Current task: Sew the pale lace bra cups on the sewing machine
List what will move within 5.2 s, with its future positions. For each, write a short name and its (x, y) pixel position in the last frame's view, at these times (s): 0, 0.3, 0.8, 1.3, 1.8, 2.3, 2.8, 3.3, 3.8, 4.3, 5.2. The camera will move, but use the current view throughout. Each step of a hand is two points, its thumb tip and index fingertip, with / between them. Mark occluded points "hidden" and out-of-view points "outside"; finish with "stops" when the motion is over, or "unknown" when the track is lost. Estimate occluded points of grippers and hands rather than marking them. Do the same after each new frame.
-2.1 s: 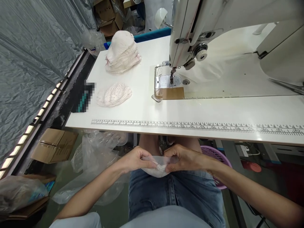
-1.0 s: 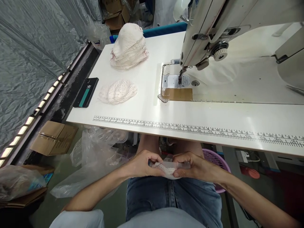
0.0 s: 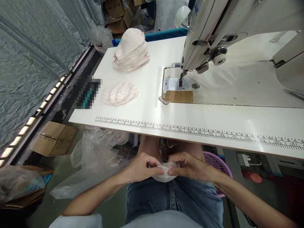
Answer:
pale lace bra cup with mesh lining: (165, 172) (165, 172) (154, 169) (164, 157) (168, 162) (170, 162) (167, 171) (166, 172) (165, 171) stops
left hand: (165, 172)/(163, 175) (165, 171)/(162, 174) (162, 164)/(155, 164) (160, 157)/(164, 158) (156, 159)/(164, 158) (167, 168)/(167, 164) (163, 171)/(165, 171) (159, 171)/(163, 172) (156, 174)/(162, 172) (154, 174)/(160, 174) (161, 174)/(163, 171)
right hand: (168, 174)/(172, 176) (168, 172)/(170, 174) (165, 166)/(164, 156) (168, 154)/(167, 158) (175, 156)/(174, 160) (178, 155)/(176, 159) (175, 166)/(176, 167) (175, 166)/(178, 168) (173, 165)/(177, 167) (176, 162)/(178, 164) (171, 170)/(174, 171)

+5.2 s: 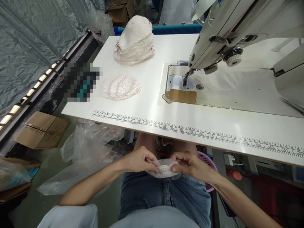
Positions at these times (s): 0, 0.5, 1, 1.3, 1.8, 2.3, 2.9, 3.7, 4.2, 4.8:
pale lace bra cup with mesh lining: (165, 168) (165, 169) (164, 171) (165, 172) (166, 173) (168, 175) (170, 173) (182, 177) (192, 180) (175, 177)
red and yellow scissors: (297, 107) (297, 107) (297, 107) (297, 107) (297, 107) (297, 107) (297, 107) (297, 107) outside (224, 186)
left hand: (160, 173)/(161, 170) (164, 174)/(160, 174) (165, 174)/(159, 174) (165, 176)/(162, 176) (169, 176)/(164, 176) (173, 177)/(168, 177) (174, 182)/(171, 176) unknown
right hand: (171, 170)/(172, 170) (167, 173)/(168, 171) (169, 174)/(168, 174) (170, 173)/(169, 176) (166, 174)/(170, 178) (170, 177)/(173, 179) (170, 173)/(173, 176) (187, 177)/(188, 177) outside (215, 199)/(208, 172)

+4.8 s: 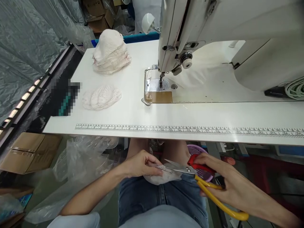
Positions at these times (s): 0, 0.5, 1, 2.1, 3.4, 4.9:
pale lace bra cup with mesh lining: (161, 175) (158, 177) (160, 174) (155, 177) (157, 174) (140, 172)
red and yellow scissors: (197, 176) (192, 180) (192, 177) (185, 177) (185, 174) (229, 115)
left hand: (165, 175)/(166, 171) (161, 177)/(164, 172) (162, 174)/(164, 170) (163, 176)/(165, 169) (163, 171)/(164, 170) (155, 166)/(157, 161)
right hand: (199, 189)/(192, 164) (192, 192)/(184, 169) (191, 190)/(183, 165) (187, 183)/(183, 175) (186, 180)/(186, 176) (191, 148)/(191, 138)

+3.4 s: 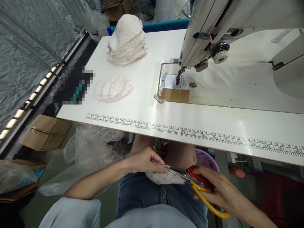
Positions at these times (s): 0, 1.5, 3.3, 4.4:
pale lace bra cup with mesh lining: (164, 177) (157, 168) (128, 39) (126, 38)
red and yellow scissors: (195, 182) (280, 123) stops
left hand: (170, 173)/(170, 172) (161, 167)/(164, 162) (116, 30)/(112, 22) (118, 86)/(121, 89)
right hand: (192, 187)/(192, 182) (207, 156)/(207, 144) (135, 13)/(139, 13) (127, 86)/(128, 90)

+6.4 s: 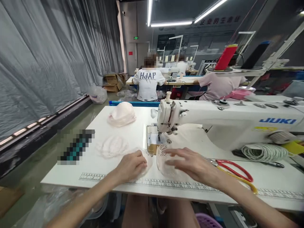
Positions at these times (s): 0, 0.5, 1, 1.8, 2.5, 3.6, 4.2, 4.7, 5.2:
red and yellow scissors: (229, 171) (234, 165) (255, 170) stops
pale lace cup panel: (142, 161) (148, 161) (145, 161) (155, 157) stops
pale lace cup panel: (167, 161) (174, 162) (171, 158) (184, 161) (192, 162) stops
sheer mesh lining piece: hidden hidden hidden hidden hidden (188, 218) outside outside outside
left hand: (144, 161)/(145, 166) (151, 160)/(156, 156) (147, 161)/(158, 161) (161, 175)/(173, 164) (183, 180)/(190, 165) (183, 202)/(188, 205) (177, 209)/(183, 216) (180, 219)/(181, 219) (183, 217)/(189, 218)
right hand: (178, 162)/(168, 163) (229, 170)/(222, 156) (172, 167)/(167, 161) (181, 178)/(170, 161) (217, 139)/(209, 138) (200, 194)/(203, 205) (187, 224)/(176, 203) (195, 213)/(196, 227) outside/(195, 208)

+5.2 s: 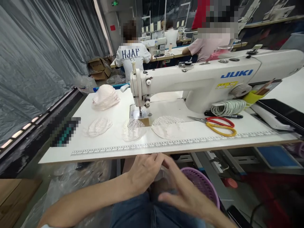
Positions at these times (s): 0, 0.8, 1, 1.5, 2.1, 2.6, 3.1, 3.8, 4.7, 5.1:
sheer mesh lining piece: (161, 174) (170, 131) (172, 128) (181, 130) (178, 131) stops
sheer mesh lining piece: hidden hidden hidden hidden (172, 111) (177, 109) (239, 149) (163, 191) (145, 184) (127, 159)
left hand: (153, 165)/(158, 165) (160, 131)/(160, 127) (161, 125)/(160, 121) (171, 128)/(171, 124) (163, 112)/(166, 109) (164, 108)/(168, 106) (180, 109)/(183, 106) (161, 167)/(164, 171) (136, 161)/(147, 156) (125, 140)/(125, 145)
right hand: (162, 197)/(161, 157) (180, 115)/(182, 123) (182, 116)/(186, 123) (165, 97)/(166, 93) (168, 98)/(169, 94) (191, 101)/(183, 101) (255, 134)/(239, 131) (167, 160)/(174, 168) (143, 163)/(150, 173) unknown

